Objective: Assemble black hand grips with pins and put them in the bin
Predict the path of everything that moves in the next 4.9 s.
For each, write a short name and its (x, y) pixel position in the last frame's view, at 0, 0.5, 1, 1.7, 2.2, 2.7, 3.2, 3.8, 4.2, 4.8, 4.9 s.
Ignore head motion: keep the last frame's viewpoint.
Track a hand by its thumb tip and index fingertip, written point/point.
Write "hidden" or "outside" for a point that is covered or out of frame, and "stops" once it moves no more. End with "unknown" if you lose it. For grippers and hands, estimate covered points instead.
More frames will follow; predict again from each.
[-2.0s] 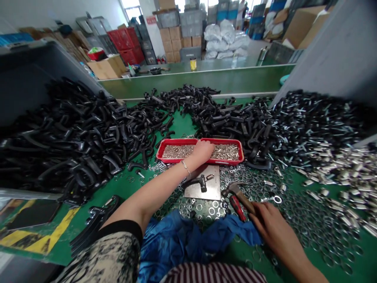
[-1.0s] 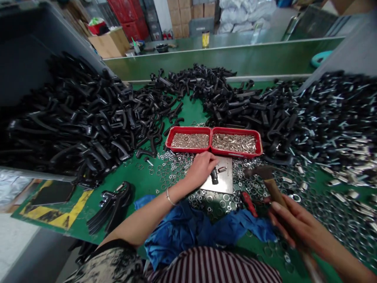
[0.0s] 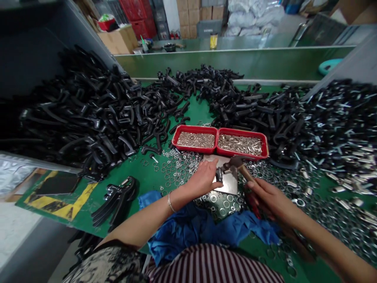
wooden-handled hammer: (254, 186) (289, 207) stops
black grip handle with adjusting screw: (217, 174) (212, 175) (219, 171) (233, 191) (233, 192) (229, 208) (218, 186) stops
black hooked grip handle: hidden hidden (159, 136) (217, 172) (222, 173) (223, 190) (216, 175) (216, 175) (216, 175) (221, 171) (220, 171)
small metal pin: hidden hidden hidden hidden hidden hidden hidden hidden (241, 158) (231, 171) (230, 171)
left hand: (224, 186)/(223, 161) (151, 146)/(151, 149) (161, 135)/(158, 132) (222, 165)/(224, 173) (227, 168)/(225, 176) (232, 202)/(223, 183) (227, 155)/(223, 155) (232, 140)/(230, 141) (223, 155)/(224, 156) (221, 173)/(218, 174) (221, 173)/(218, 174)
right hand: (250, 184)/(248, 191) (234, 178)/(228, 172) (234, 170)/(235, 167) (233, 170)/(236, 178) (233, 172)/(237, 180) (230, 193)/(225, 195) (246, 149)/(245, 149) (236, 140)/(234, 141) (246, 159)/(243, 158) (235, 168)/(235, 172) (235, 168)/(235, 171)

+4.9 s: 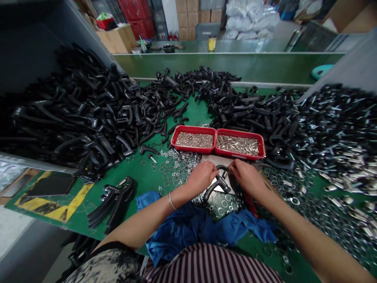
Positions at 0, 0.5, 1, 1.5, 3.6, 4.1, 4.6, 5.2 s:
wooden-handled hammer: (272, 191) (271, 188) (274, 187) (274, 200) hidden (291, 203) stops
red-handled screwdriver: (251, 206) (251, 206) (251, 206) (251, 206) (251, 206) (259, 185) (234, 161) (254, 177)
black grip handle with adjusting screw: (216, 185) (216, 185) (215, 186) (214, 185) (212, 183) (210, 176) stops
black hooked grip handle: (218, 170) (219, 170) (221, 170) (220, 170) (223, 178) stops
left hand: (219, 172)/(215, 173) (219, 171)/(216, 174) (221, 173)/(217, 173) (220, 172)/(215, 174) (217, 174)/(213, 161) (215, 179)/(211, 169) (216, 174)/(209, 169) (194, 145)/(196, 145)
right hand: (232, 167)/(232, 170) (253, 176)/(256, 175) (266, 186)/(270, 183) (266, 192)/(263, 183) unknown

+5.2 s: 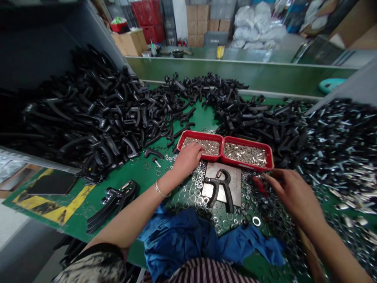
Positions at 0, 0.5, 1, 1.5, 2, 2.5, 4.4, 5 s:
black grip handle with adjusting screw: (214, 188) (214, 188) (214, 188) (214, 193) (213, 196) (215, 190) (211, 190) (211, 191)
black hooked grip handle: (227, 189) (227, 189) (227, 189) (227, 192) (225, 198) (228, 192) (223, 192) (223, 193)
left hand: (201, 153)/(203, 153) (197, 145)/(197, 146) (208, 167)/(207, 168) (220, 183)/(216, 183) (217, 176)/(216, 178) (214, 172)/(214, 175) (224, 171)/(224, 172) (225, 174)/(224, 175)
right hand: (264, 177)/(267, 175) (213, 148)/(214, 150) (213, 147)/(213, 147) (227, 185)/(227, 185) (224, 183)/(223, 184) (239, 189)/(233, 184) unknown

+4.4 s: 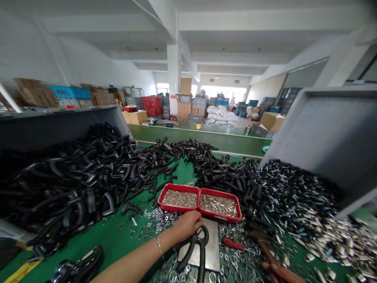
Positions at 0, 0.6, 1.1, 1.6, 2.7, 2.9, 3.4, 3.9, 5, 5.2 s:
wooden-handled hammer: hidden hidden (275, 263) (233, 241) outside outside hidden hidden outside outside
red-handled screwdriver: (235, 244) (235, 244) (235, 244) (235, 244) (235, 244) (231, 234) (211, 224) (199, 225) (254, 253) (254, 253)
black grip handle with adjusting screw: (190, 250) (189, 251) (186, 252) (192, 253) (189, 247) (189, 247) (188, 249) (191, 242) (189, 259) (187, 263)
black hooked grip handle: (203, 252) (202, 253) (201, 253) (202, 252) (202, 251) (202, 251) (201, 257) (203, 263) (203, 249) (204, 250)
left hand: (200, 222)/(201, 224) (201, 225)/(201, 227) (199, 231)/(202, 224) (202, 257)/(203, 245) (176, 196)/(176, 196) (174, 195)/(175, 194) (187, 232)/(187, 234) (189, 272)/(189, 270) (195, 234)/(191, 237) (199, 239)/(195, 240)

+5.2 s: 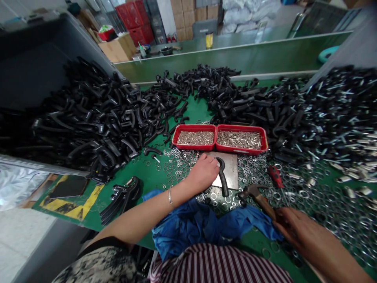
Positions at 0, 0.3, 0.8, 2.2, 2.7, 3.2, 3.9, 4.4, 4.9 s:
wooden-handled hammer: (276, 218) (278, 215) (249, 181) (263, 227) stops
black grip handle with adjusting screw: (209, 184) (210, 180) (211, 177) (112, 202) hidden hidden hidden hidden hidden
black hooked grip handle: (223, 176) (223, 177) (225, 180) (125, 203) hidden hidden hidden hidden hidden
black grip handle with adjusting screw: (152, 150) (152, 150) (152, 150) (152, 150) (153, 146) (154, 141) (157, 143) (227, 164) (228, 168)
silver adjusting knob: hidden hidden hidden hidden hidden hidden hidden (288, 162) (243, 166)
left hand: (218, 170)/(215, 170) (214, 171)/(211, 168) (214, 177)/(208, 168) (119, 186)/(118, 179) (160, 149)/(150, 139) (157, 147)/(154, 145) (170, 146)/(164, 148) (238, 162)/(235, 161) (238, 165)/(233, 165)
right hand: (275, 223)/(278, 220) (275, 220)/(278, 229) (242, 183)/(247, 187) unknown

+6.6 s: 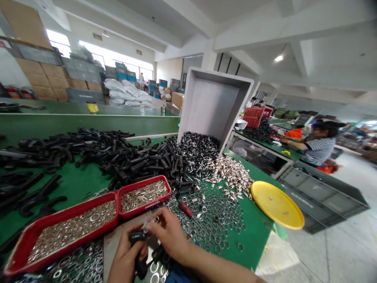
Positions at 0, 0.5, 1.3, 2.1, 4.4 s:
black grip handle with adjusting screw: hidden (152, 251) (134, 243) (140, 238) hidden
silver adjusting knob: (150, 228) (158, 228) (117, 226) (129, 231) hidden
right hand: (150, 223)/(154, 219) (156, 220)/(158, 221) (165, 218)/(165, 220) (140, 232)/(141, 233) unknown

